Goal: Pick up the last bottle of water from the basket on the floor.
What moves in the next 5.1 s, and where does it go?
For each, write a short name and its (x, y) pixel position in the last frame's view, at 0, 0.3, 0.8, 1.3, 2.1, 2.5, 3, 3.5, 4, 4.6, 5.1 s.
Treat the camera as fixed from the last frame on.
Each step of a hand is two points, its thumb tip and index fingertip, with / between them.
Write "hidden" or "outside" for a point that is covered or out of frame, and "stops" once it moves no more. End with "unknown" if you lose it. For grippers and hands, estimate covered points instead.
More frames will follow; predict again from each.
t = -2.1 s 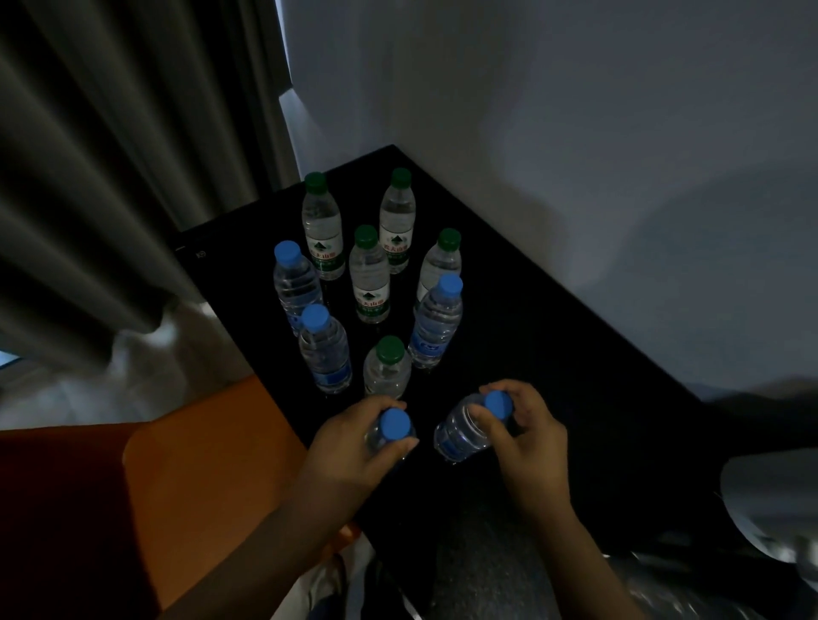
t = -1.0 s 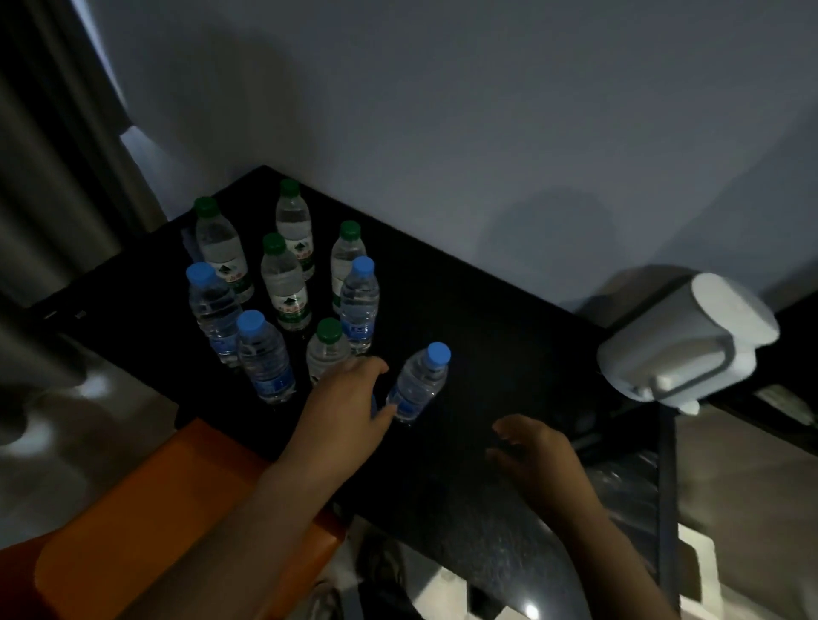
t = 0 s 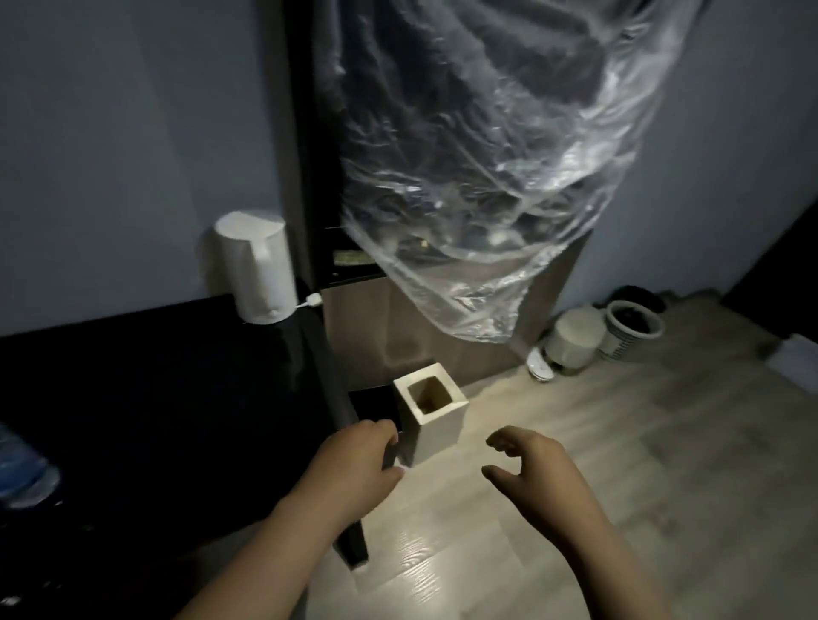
left hand: (409, 462)/(404, 438) (621, 473)/(613, 442) (810, 418)/(804, 401) outside outside outside outside outside outside outside outside
right hand: (484, 468)/(483, 441) (699, 508)/(702, 482) outside outside outside outside outside outside outside outside outside

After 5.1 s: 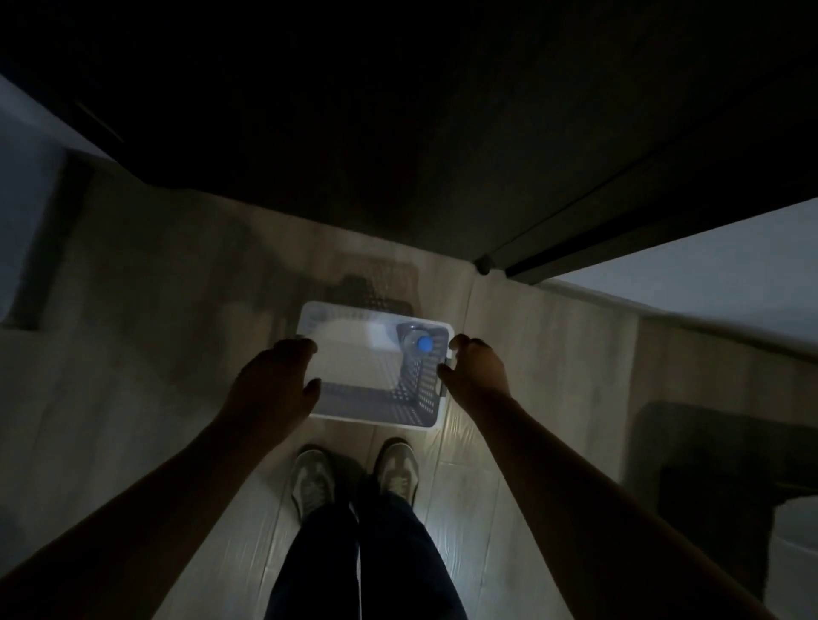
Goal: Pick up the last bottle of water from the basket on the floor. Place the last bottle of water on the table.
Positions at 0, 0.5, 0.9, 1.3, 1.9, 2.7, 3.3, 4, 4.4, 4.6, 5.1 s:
blue-capped water bottle: (418, 343) (418, 343) (413, 348) (415, 380) (557, 600) hidden hidden hidden hidden hidden hidden
left hand: (323, 378)/(315, 341) (339, 357)/(333, 334) (333, 363)/(330, 344) (317, 402)/(316, 375) unknown
right hand: (437, 363)/(448, 343) (413, 351)/(423, 326) (419, 353)/(425, 336) (406, 396)/(421, 368) unknown

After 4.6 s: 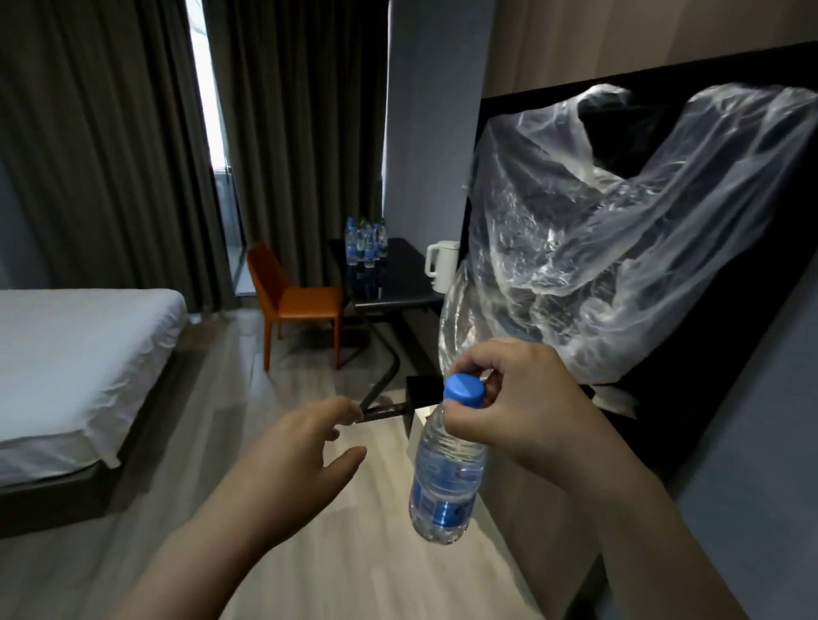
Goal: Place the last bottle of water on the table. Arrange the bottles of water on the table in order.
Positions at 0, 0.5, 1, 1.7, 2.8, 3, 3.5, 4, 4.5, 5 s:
blue-capped water bottle: (449, 464) (363, 355) (348, 307) (338, 271) (350, 261) (353, 264) (354, 272) (367, 275) (377, 279) (379, 284)
left hand: (373, 446)/(376, 406) (300, 307)/(305, 290) (307, 262)/(310, 252) (303, 228)/(306, 221) (325, 226)/(327, 225) (328, 226)/(331, 225) (332, 230)/(336, 229) (341, 234)/(344, 233) (349, 235)/(350, 232) (348, 233)/(351, 233)
right hand: (443, 411)/(447, 388) (332, 289)/(338, 285) (327, 250)/(330, 246) (318, 224)/(321, 222) (336, 222)/(338, 219) (339, 225)/(341, 223) (341, 233)/(344, 230) (356, 239)/(358, 235) (366, 244)/(369, 241) (368, 249)/(370, 244)

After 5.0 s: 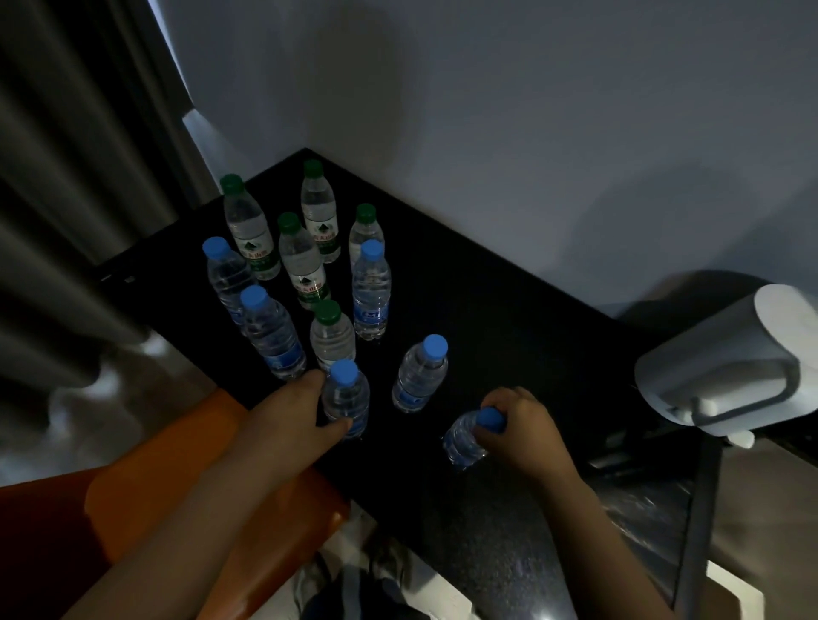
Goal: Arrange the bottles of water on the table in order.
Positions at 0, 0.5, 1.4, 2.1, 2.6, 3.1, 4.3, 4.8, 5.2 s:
green-capped water bottle: (249, 229) (249, 229) (249, 229) (249, 229) (249, 229) (249, 229) (261, 198) (327, 154) (355, 145)
green-capped water bottle: (320, 212) (320, 212) (320, 212) (320, 212) (320, 212) (320, 212) (329, 193) (374, 179) (388, 178)
left hand: (351, 416)/(337, 381) (333, 409)/(329, 364) (243, 369)/(241, 334) (322, 268)/(313, 238) (297, 235)/(296, 212) (236, 182)/(238, 161) (262, 162)/(262, 154) (328, 121)/(336, 113) (361, 114)/(367, 106)
right hand: (471, 433)/(476, 414) (470, 410)/(471, 383) (352, 363)/(348, 346) (398, 255)/(394, 245) (371, 231)/(369, 226) (308, 184)/(313, 177) (331, 152)/(341, 157) (375, 139)/(386, 144) (390, 143)/(400, 146)

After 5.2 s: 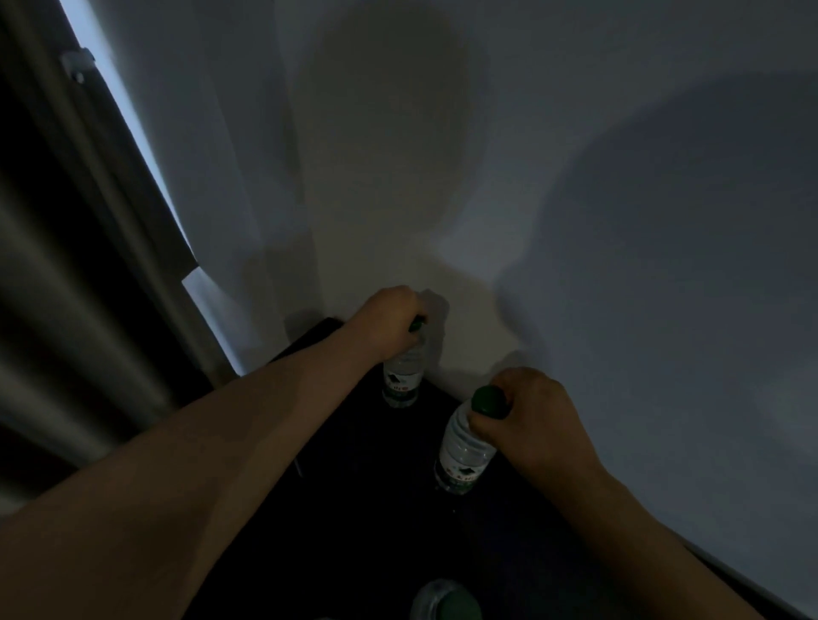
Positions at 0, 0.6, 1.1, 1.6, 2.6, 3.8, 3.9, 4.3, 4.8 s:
green-capped water bottle: (405, 364) (417, 353) stops
green-capped water bottle: (468, 442) (478, 435) (479, 408) (460, 369) stops
left hand: (419, 330)/(426, 313) (426, 321)/(437, 296) (421, 314)/(438, 292) (416, 314)/(436, 288) (417, 312)/(439, 288) (419, 346)/(425, 322) (411, 388)/(425, 358) outside/(385, 563) outside
right hand: (477, 406)/(496, 409) (490, 400)/(514, 409) (485, 368)/(509, 377) (464, 331)/(486, 338) (456, 330)/(478, 336) (493, 402)/(502, 382) (499, 434)/(511, 423) outside outside

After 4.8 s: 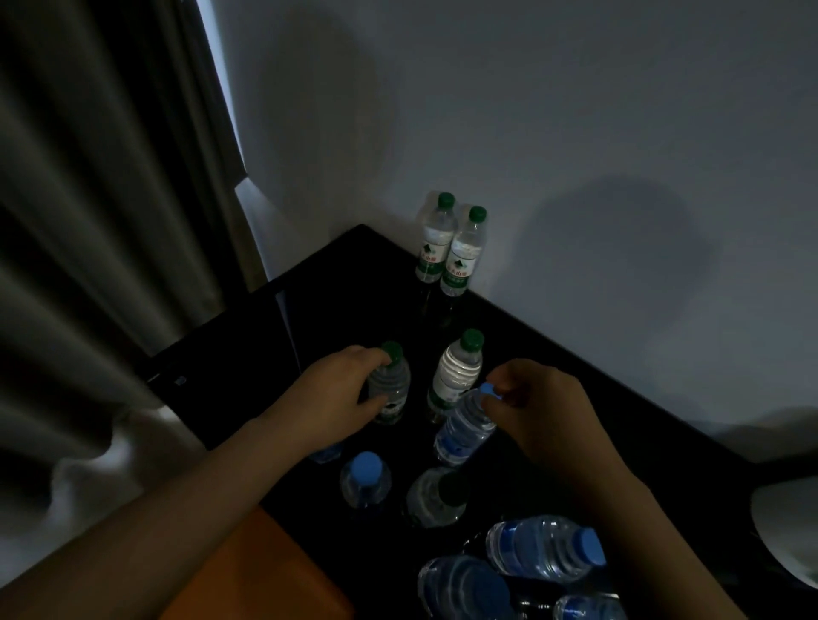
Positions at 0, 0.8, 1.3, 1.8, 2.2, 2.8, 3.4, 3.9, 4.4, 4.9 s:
green-capped water bottle: (389, 384) (389, 387) (388, 386) (404, 358) (421, 329) (431, 313) (429, 313) (431, 316) (471, 313) (518, 300)
green-capped water bottle: (455, 375) (453, 376) (457, 378) (493, 343) (502, 306) (501, 276) (494, 266) (494, 260) (512, 254) (512, 254)
left hand: (391, 392)/(396, 351) (400, 368)/(400, 333) (399, 367)/(396, 351) (421, 334)/(424, 319) (440, 301)/(445, 287) (451, 283)/(458, 271) (449, 284)/(456, 269) (450, 288)/(459, 273) (495, 283)/(497, 274) (538, 276)/(540, 270)
right hand: (484, 397)/(490, 388) (461, 347)/(467, 323) (472, 351)/(478, 348) (507, 308)/(519, 311) (514, 273)/(532, 279) (512, 242)/(527, 251) (505, 232)/(517, 239) (496, 232)/(518, 232) (545, 317)/(558, 308) (567, 342)/(578, 334)

